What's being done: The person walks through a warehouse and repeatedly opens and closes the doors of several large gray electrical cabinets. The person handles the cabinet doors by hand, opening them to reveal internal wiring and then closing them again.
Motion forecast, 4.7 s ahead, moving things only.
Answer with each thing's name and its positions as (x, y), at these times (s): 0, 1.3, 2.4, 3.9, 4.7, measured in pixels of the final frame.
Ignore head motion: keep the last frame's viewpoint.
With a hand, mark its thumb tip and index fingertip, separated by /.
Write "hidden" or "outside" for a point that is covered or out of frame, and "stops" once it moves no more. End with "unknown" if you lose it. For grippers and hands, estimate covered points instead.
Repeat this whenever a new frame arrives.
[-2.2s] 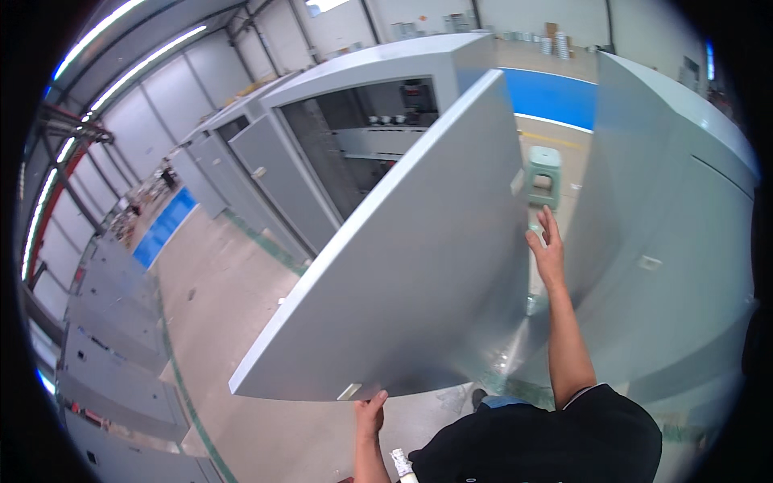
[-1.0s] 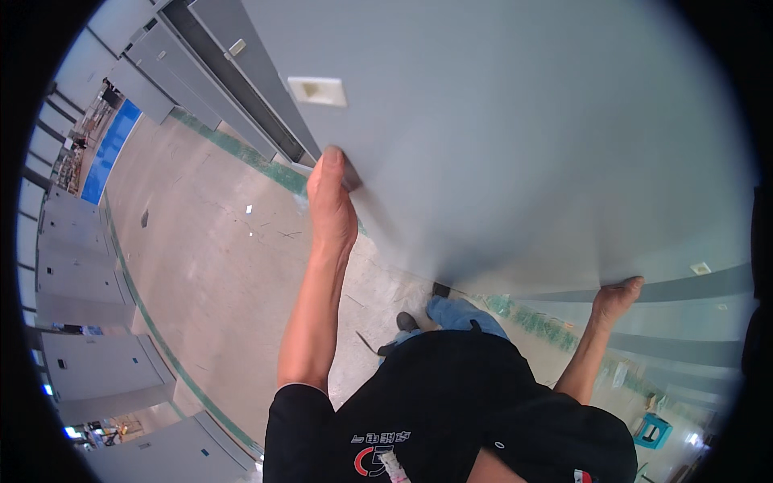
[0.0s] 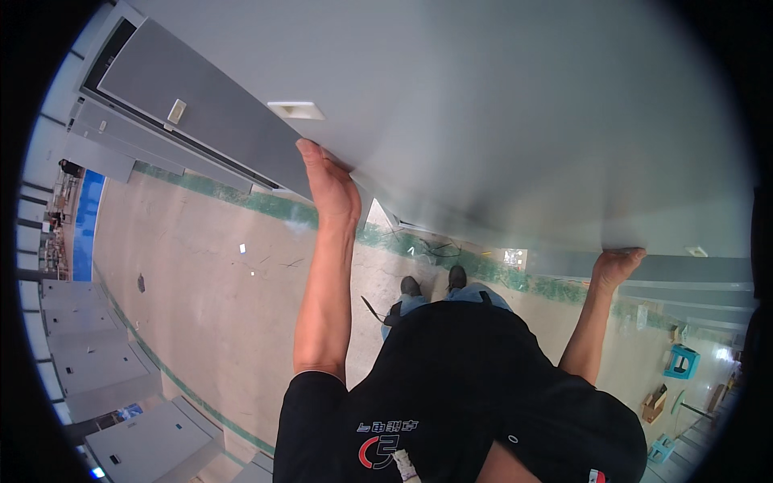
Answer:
gray cabinet door panel: (483, 103) (463, 94) (512, 62) (486, 55) (510, 65)
left hand: (294, 144)/(318, 115) (317, 142)/(334, 119) (363, 107)/(321, 82) (362, 94)/(335, 77) (366, 96)/(341, 83)
right hand: (639, 251)/(636, 224) (650, 230)/(629, 224) (620, 157)/(647, 154) (630, 142)/(653, 140) (640, 148)/(657, 149)

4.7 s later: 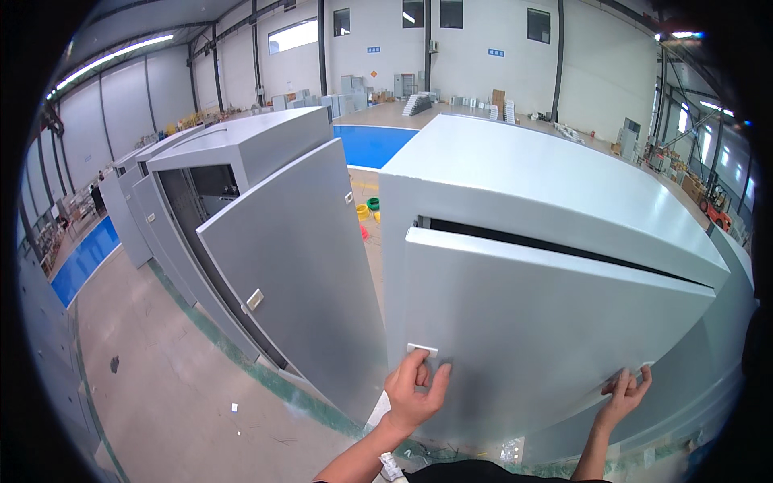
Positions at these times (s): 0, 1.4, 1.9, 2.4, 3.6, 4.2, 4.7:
gray cabinet door panel: (543, 338) (552, 340) (544, 340) (556, 332) (530, 337) (504, 344) (504, 344)
gray cabinet door panel: (312, 272) (312, 272) (312, 272) (312, 272) (312, 272) (312, 272) (260, 301)
left hand: (444, 361)/(430, 349) (406, 406)/(373, 388) (419, 351)/(352, 305) (436, 341)/(380, 302) (377, 354)/(353, 337) (292, 435)/(268, 422) (272, 365)/(274, 356)
right hand: (629, 369)/(643, 361) (605, 383)/(634, 367) (601, 385)/(610, 378) (592, 386)/(601, 380) (582, 401)/(610, 391) (432, 476)/(436, 467) (376, 445)/(378, 439)

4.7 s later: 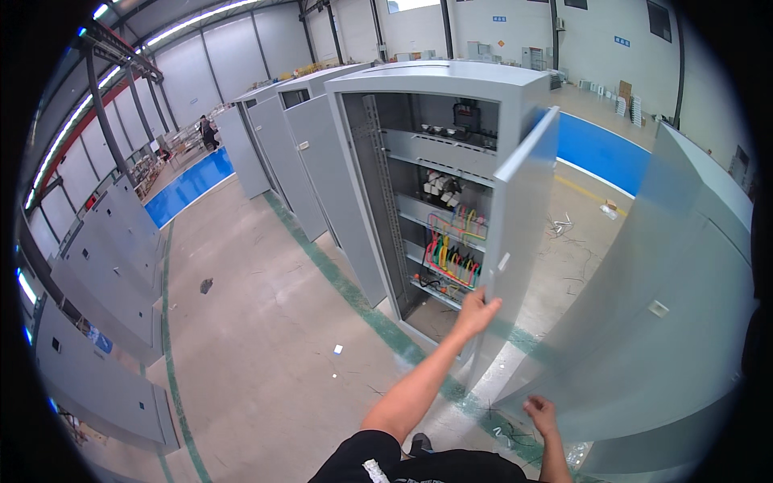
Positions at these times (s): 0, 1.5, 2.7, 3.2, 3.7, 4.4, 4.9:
gray cabinet door panel: (519, 235) (371, 185) (417, 183) (428, 187) (435, 157) (430, 158) (431, 142)
left hand: (499, 300)/(498, 292) (290, 226)/(300, 221) (329, 176)/(346, 176) (346, 180)/(361, 183) (362, 175)/(358, 170) (375, 166)/(368, 150) (370, 161)/(364, 144)
right hand: (527, 404)/(529, 399) (518, 256)/(515, 265) (520, 264)/(514, 266) (523, 266)/(535, 270) (500, 238)/(511, 246) (495, 189)/(515, 189) (489, 186)/(520, 186)

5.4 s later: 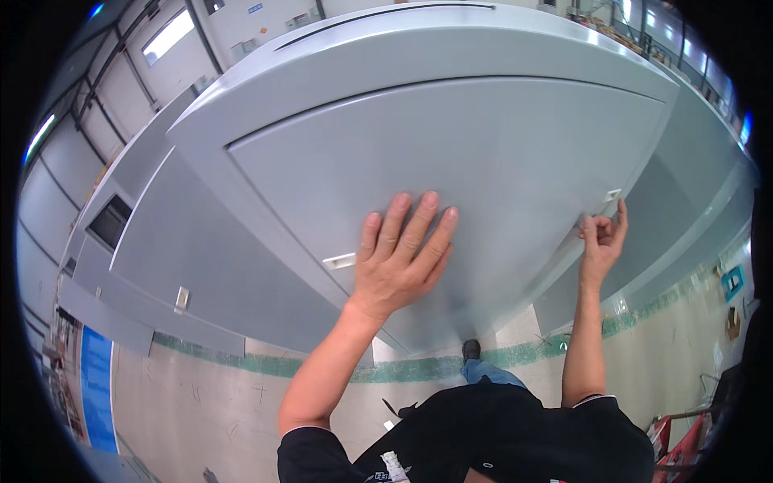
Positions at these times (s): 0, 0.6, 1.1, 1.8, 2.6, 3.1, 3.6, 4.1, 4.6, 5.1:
gray cabinet door panel: (465, 199) (479, 199) (472, 195) (517, 190) (579, 178) (489, 183) (525, 190) (471, 196) (481, 191) (474, 183)
left hand: (441, 246)/(446, 213) (409, 274)/(415, 247) (402, 287)/(405, 261) (374, 290)/(352, 265) (298, 271)/(281, 261) (288, 284)/(286, 269) (307, 289)/(302, 277) (318, 291)/(315, 277) (327, 287)/(326, 277) (314, 296)/(316, 298)
right hand: (595, 217)/(623, 202) (647, 179)/(668, 169) (637, 172)/(661, 170) (581, 196)/(606, 183) (587, 199)/(604, 171) (660, 196)/(672, 180) (614, 98)/(674, 89) (700, 232)/(728, 222) (517, 226)/(553, 202) (565, 238)/(568, 240)

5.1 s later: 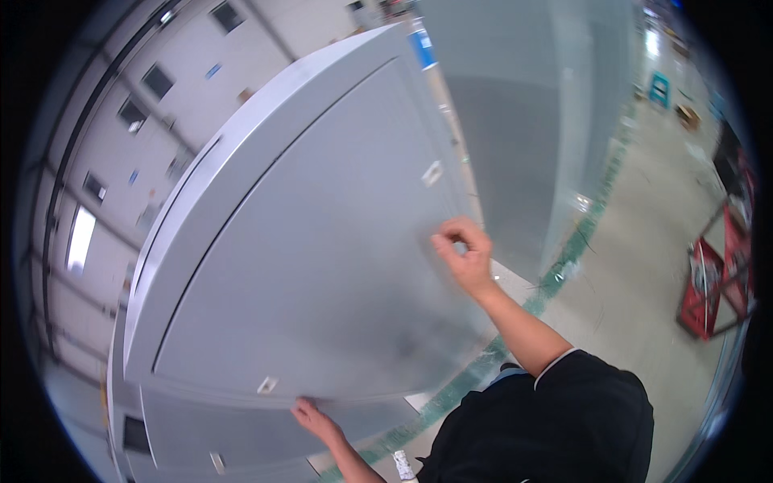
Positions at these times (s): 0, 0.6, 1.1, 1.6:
gray cabinet door panel: (332, 260) (347, 283) stops
gray cabinet door panel: (230, 437) (230, 437) (225, 432) outside
left hand: (301, 398)/(307, 398) (304, 452)/(288, 463) (271, 439)/(271, 436) outside
right hand: (437, 241)/(443, 240) (435, 399)/(429, 393) (370, 446)/(365, 438) (248, 388)/(243, 368)

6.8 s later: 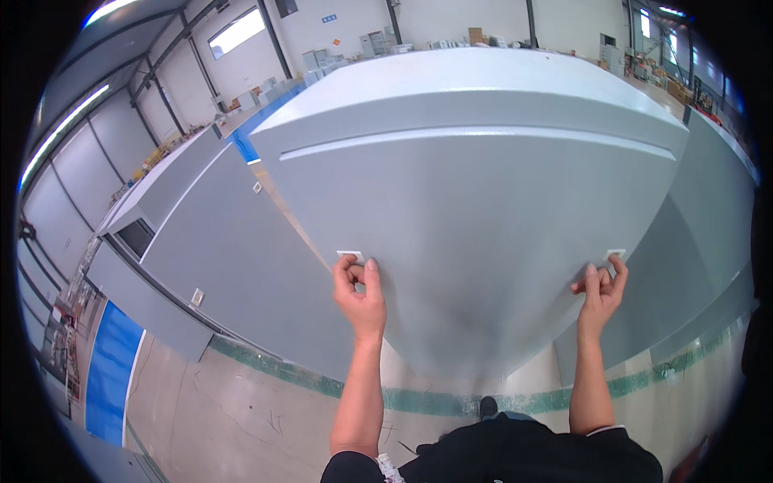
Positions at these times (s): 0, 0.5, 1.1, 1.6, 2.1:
gray cabinet door panel: (477, 248) (471, 244) (502, 222) (527, 208) (507, 188)
left hand: (373, 265)/(358, 256) (380, 186)/(308, 155) (577, 237)/(601, 209) (638, 233)/(661, 230) (626, 240)/(633, 222)
right hand: (593, 268)/(608, 253) (593, 274)/(608, 257) (575, 276)/(595, 250) (573, 269)/(589, 248) (549, 277)/(560, 254)

